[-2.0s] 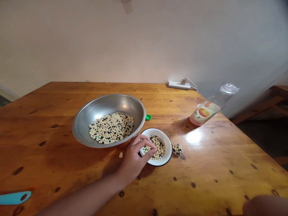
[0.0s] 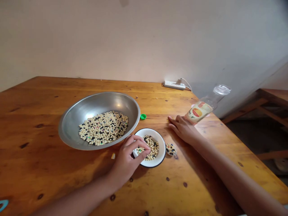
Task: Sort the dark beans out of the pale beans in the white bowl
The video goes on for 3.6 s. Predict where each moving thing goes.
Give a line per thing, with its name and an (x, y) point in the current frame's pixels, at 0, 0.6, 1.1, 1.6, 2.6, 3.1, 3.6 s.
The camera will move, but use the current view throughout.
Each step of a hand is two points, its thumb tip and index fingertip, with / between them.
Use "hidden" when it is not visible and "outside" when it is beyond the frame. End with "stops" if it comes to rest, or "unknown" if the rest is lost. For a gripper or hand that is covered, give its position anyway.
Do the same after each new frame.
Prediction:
right hand: (171, 125)/(169, 118) (172, 126)/(170, 120) (171, 132)/(170, 122) (187, 157)/(184, 145) unknown

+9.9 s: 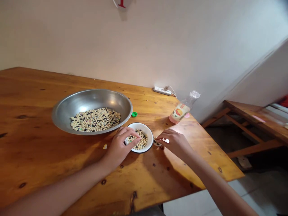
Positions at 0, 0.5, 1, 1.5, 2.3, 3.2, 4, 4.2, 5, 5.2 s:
right hand: (158, 139)/(157, 140) (158, 139)/(156, 141) (156, 142)/(155, 142) (158, 142)/(157, 143) (144, 136)/(145, 133) (144, 137)/(144, 134) (143, 138)/(144, 135) (142, 138)/(140, 131) (155, 135)/(154, 135) (158, 141)/(156, 144)

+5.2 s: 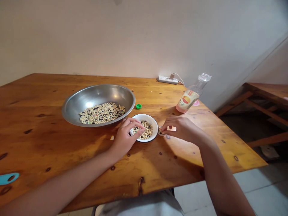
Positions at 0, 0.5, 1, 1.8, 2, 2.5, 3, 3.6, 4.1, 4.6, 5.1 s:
dark bean: hidden hidden (161, 125) (153, 124) (153, 124) (153, 124) (153, 124) (152, 124) hidden hidden hidden
right hand: (164, 131)/(162, 133) (164, 134)/(162, 137) (162, 127)/(163, 127) (154, 125)/(160, 122) (153, 126)/(160, 123) (153, 127)/(159, 123) (153, 126)/(159, 122) (153, 126)/(156, 122) (153, 129)/(153, 124) (161, 116)/(160, 108) (164, 126)/(162, 114)

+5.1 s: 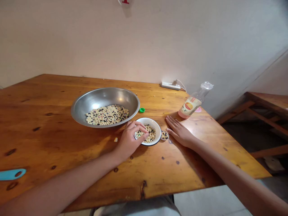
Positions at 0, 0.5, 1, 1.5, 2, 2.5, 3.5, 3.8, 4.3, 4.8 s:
right hand: (166, 131)/(164, 119) (186, 115)/(186, 100) (177, 118)/(175, 108) (164, 121)/(164, 110) (163, 112)/(164, 102) (170, 98)/(171, 90) (153, 131)/(151, 130) (166, 129)/(166, 129) (166, 127)/(166, 128) (185, 105)/(194, 100)

